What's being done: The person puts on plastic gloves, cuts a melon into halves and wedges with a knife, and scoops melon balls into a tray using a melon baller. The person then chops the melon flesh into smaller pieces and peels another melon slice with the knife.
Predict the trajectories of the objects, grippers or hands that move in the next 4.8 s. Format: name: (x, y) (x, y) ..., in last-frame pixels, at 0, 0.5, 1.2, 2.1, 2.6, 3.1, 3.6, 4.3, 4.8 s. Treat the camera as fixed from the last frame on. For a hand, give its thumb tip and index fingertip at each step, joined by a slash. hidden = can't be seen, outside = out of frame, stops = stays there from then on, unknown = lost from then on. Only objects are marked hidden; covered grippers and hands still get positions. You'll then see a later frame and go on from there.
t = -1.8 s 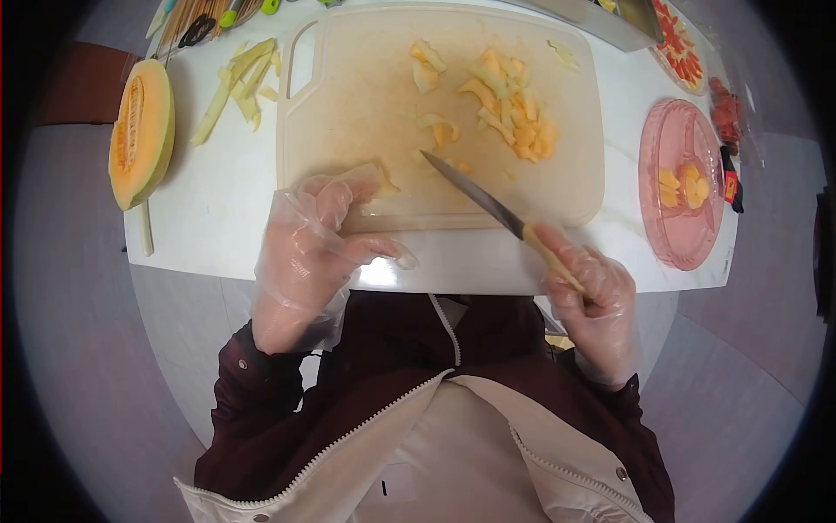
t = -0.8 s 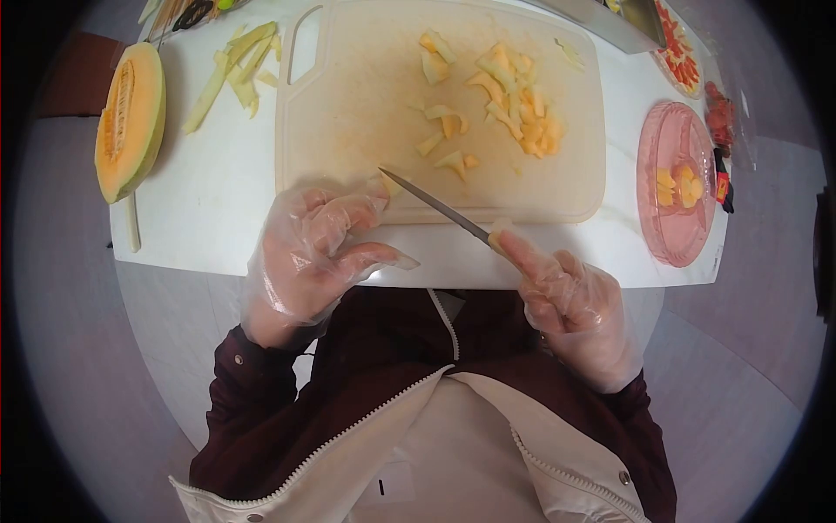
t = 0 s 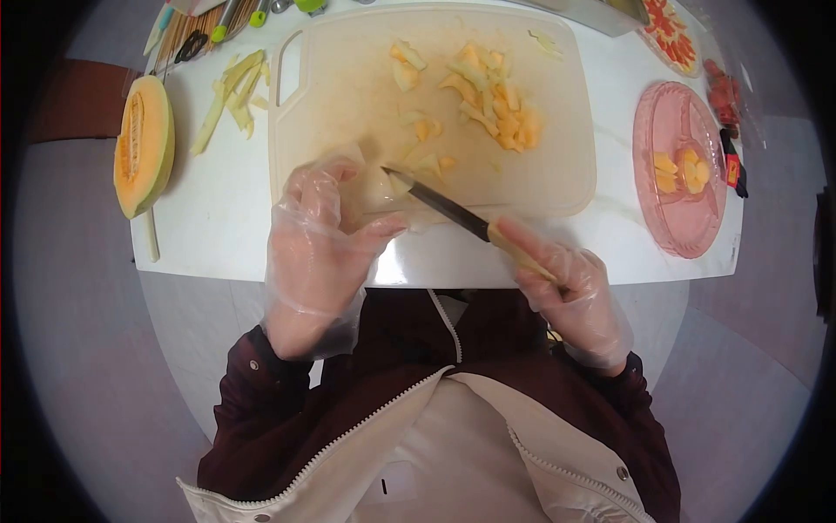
wooden-handled knife: (475, 225) (486, 219) (491, 231) (581, 182) (628, 162) (626, 161) (576, 182) (489, 189) (439, 207)
small pale melon piece: (396, 184) (403, 185) (370, 187) hidden hidden hidden hidden hidden hidden
orange melon chunk: hidden hidden hidden hidden (587, 127) (556, 133) (374, 105) (367, 172) (363, 174)
left hand: (389, 220)/(353, 172) (372, 204)/(367, 182) (370, 208)/(357, 183) (383, 13)/(344, 3) (514, 11)/outside (512, 118)/(535, 100) (324, 100)/(313, 93) (351, 198)/(329, 165) (346, 199)/(333, 188)
right hand: (525, 273)/(505, 224) (533, 271)/(513, 219) (536, 279)/(525, 236) (595, 251)/(602, 195) (625, 235)/(635, 186) (620, 235)/(629, 183) (593, 252)/(604, 193) (539, 254)/(522, 195) (510, 275)/(470, 221)

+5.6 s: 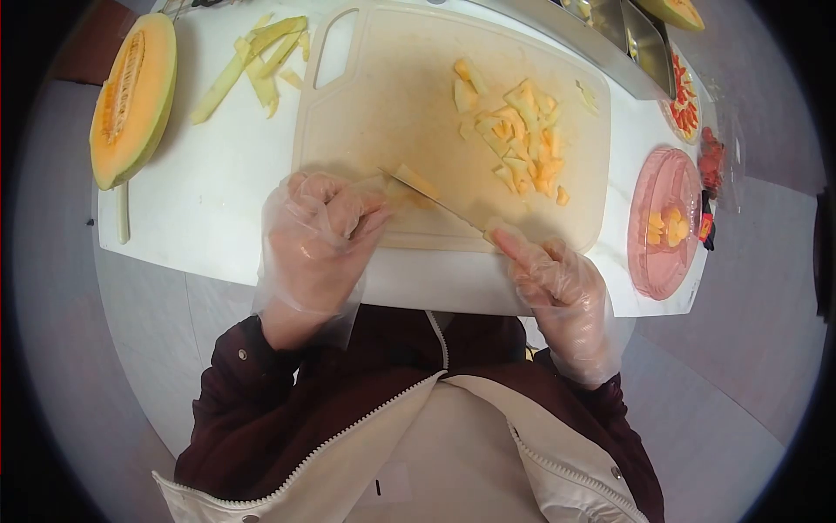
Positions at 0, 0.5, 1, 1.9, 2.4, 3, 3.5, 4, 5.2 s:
wooden-handled knife: (473, 225) (494, 244) (517, 240) (502, 262) (525, 228) (502, 229) (493, 237) (498, 240) (476, 246)
orange melon chunk: (409, 187) (422, 201) (420, 197) (438, 188) (423, 192) (427, 190) (422, 190) stops
left hand: (378, 213)/(374, 206) (366, 212)/(370, 204) (363, 209)/(364, 210) (386, 210)/(440, 146) (389, 225)/(395, 176) (406, 220)/(401, 171) (397, 216)/(390, 177) (401, 215)/(391, 184) (407, 224)/(389, 189)
right hand: (526, 283)/(499, 234) (530, 301)/(525, 254) (543, 297)/(534, 253) (543, 307)/(534, 272) (555, 293)/(552, 244) (543, 296)/(533, 244) (532, 300)/(522, 249) (535, 296)/(524, 250) (516, 300)/(503, 254)

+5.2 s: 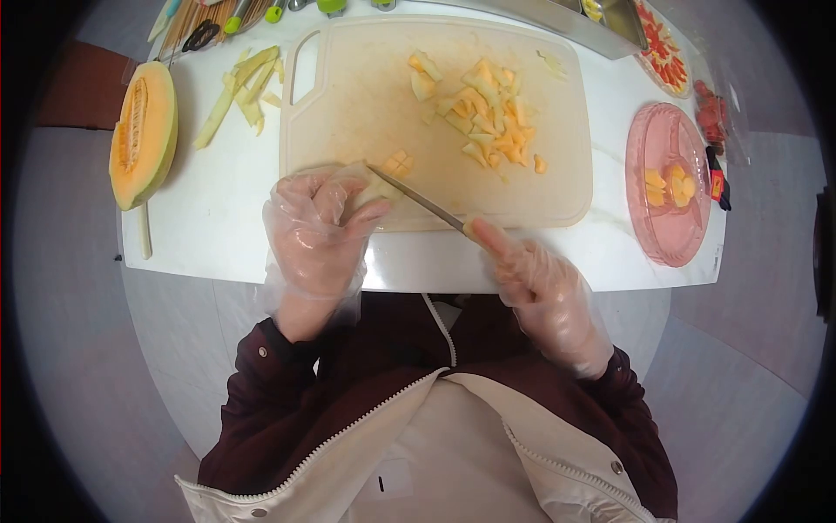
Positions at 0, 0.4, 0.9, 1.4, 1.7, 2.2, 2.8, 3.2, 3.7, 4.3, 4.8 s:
wooden-handled knife: (452, 221) (456, 221) (482, 212) (485, 224) (472, 226) (496, 211) (498, 198) (480, 203) (485, 213) (467, 210) (467, 214)
orange melon chunk: (385, 178) (387, 176) (394, 174) (402, 174) (399, 177) (398, 174) (409, 163) (403, 167) (405, 173) (392, 159) (400, 164)
left hand: (386, 209)/(361, 178) (382, 203)/(361, 170) (390, 200)/(364, 176) (404, 214)/(379, 189) (388, 219)/(368, 193) (383, 210)/(372, 185) (391, 198)/(399, 138) (387, 196)/(395, 140) (401, 206)/(403, 144) (383, 183)/(378, 128) (389, 180)/(395, 140)
right hand: (505, 273)/(477, 224) (504, 272)/(484, 217) (526, 270)/(513, 215) (532, 283)/(512, 229) (524, 287)/(499, 230) (536, 273)/(528, 215) (540, 258)/(525, 205) (523, 261)/(504, 208) (532, 270)/(512, 212) (517, 266)/(494, 210) (516, 275)/(493, 212)

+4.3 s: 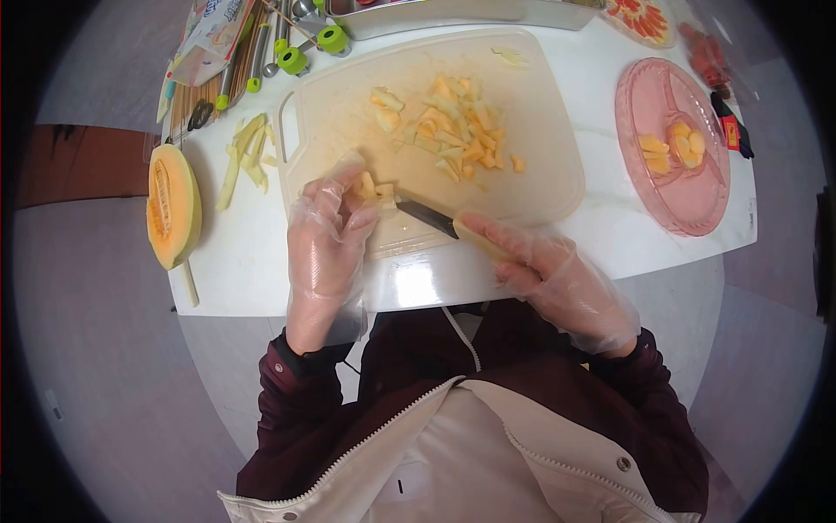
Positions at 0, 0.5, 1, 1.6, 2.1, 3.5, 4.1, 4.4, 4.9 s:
wooden-handled knife: (445, 225) (443, 230) (437, 229) (460, 231) (494, 220) (437, 221) (446, 219) (469, 216) (515, 214)
orange melon chunk: (374, 192) (382, 195) (383, 198) (356, 188) (370, 190) (337, 168) (336, 163) (328, 170) (350, 188)
left hand: (372, 215)/(354, 169) (378, 211)/(371, 176) (387, 211)/(370, 178) (338, 197)/(333, 178) (359, 204)/(347, 174) (335, 181)/(324, 148) (322, 200)/(336, 142) (326, 185)/(338, 138) (311, 172)/(349, 155)
right hand: (506, 270)/(472, 220) (504, 280)/(469, 223) (497, 288)/(463, 227) (532, 286)/(493, 220) (545, 266)/(520, 213) (497, 292)/(467, 224) (522, 271)/(477, 242) (540, 269)/(498, 253) (565, 274)/(545, 218)

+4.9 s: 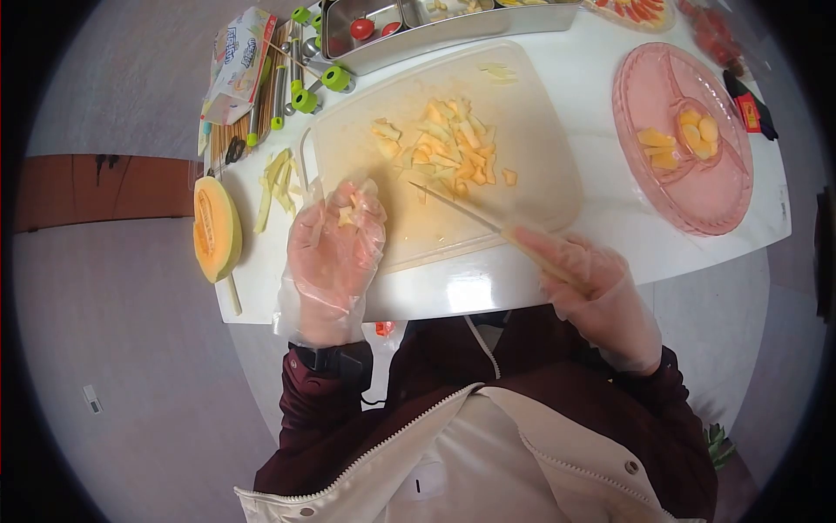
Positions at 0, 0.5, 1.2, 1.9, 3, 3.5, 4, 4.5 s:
wooden-handled knife: (496, 228) (488, 236) (457, 246) (575, 175) (583, 167) (574, 169) (571, 174) (458, 241)
orange melon chunk: (350, 213) (354, 221) (352, 224) outside hidden hidden hidden hidden
green-orange melon chunk: (387, 137) (387, 137) (387, 137) (387, 137) (387, 137) (378, 158) (380, 220) (379, 228)
left hand: (316, 202)/(347, 185) (326, 211)/(352, 189) (321, 213)/(358, 201) outside (376, 158)/(395, 112) (369, 168)/(368, 152) (379, 236)/(368, 197) (373, 248)/(360, 229)
right hand: (553, 284)/(524, 229) (534, 284)/(515, 234) (526, 280)/(478, 260) (596, 244)/(597, 189) (599, 243)/(603, 182) (592, 234)/(593, 184) (585, 242)/(594, 189) (502, 288)/(477, 242)

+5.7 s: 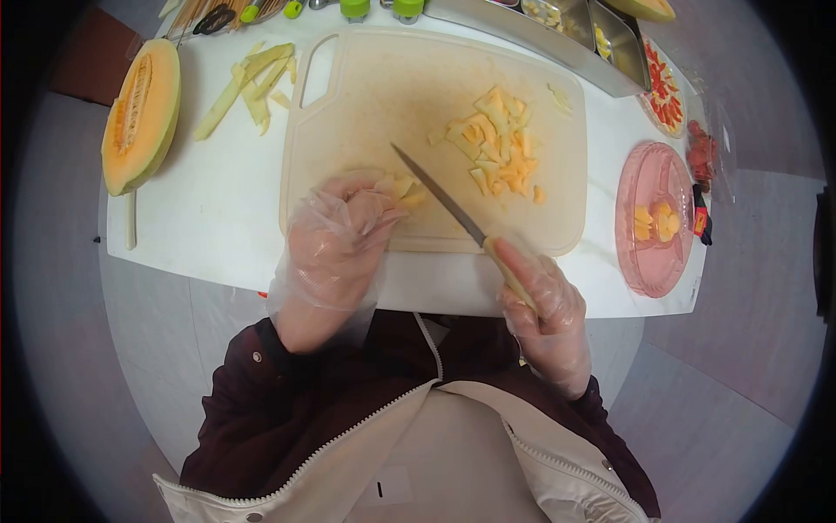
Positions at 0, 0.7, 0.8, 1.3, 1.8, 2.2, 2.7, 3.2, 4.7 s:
wooden-handled knife: (475, 233) (465, 225) (473, 225) (455, 227) (476, 239) (472, 232) (479, 241) (458, 246) (465, 258)
green-orange melon chunk: (406, 192) (403, 192) (398, 189) (407, 203) (408, 205) (408, 204) (408, 204) (404, 202) (421, 238)
left hand: (395, 213)/(385, 202) (390, 227)/(391, 203) (383, 230)/(383, 205) (380, 211)/(383, 195) (386, 231)/(389, 200) (396, 224)/(403, 206) (397, 230)/(391, 218) (394, 227)/(395, 214) (418, 274)/(433, 240)
right hand: (512, 298)/(497, 239) (499, 284)/(482, 230) (504, 287)/(492, 229) (496, 295)/(473, 241) (509, 298)/(498, 246) (508, 295)/(490, 245) (514, 297)/(503, 244) (495, 307)/(477, 256) (486, 304)/(483, 265)

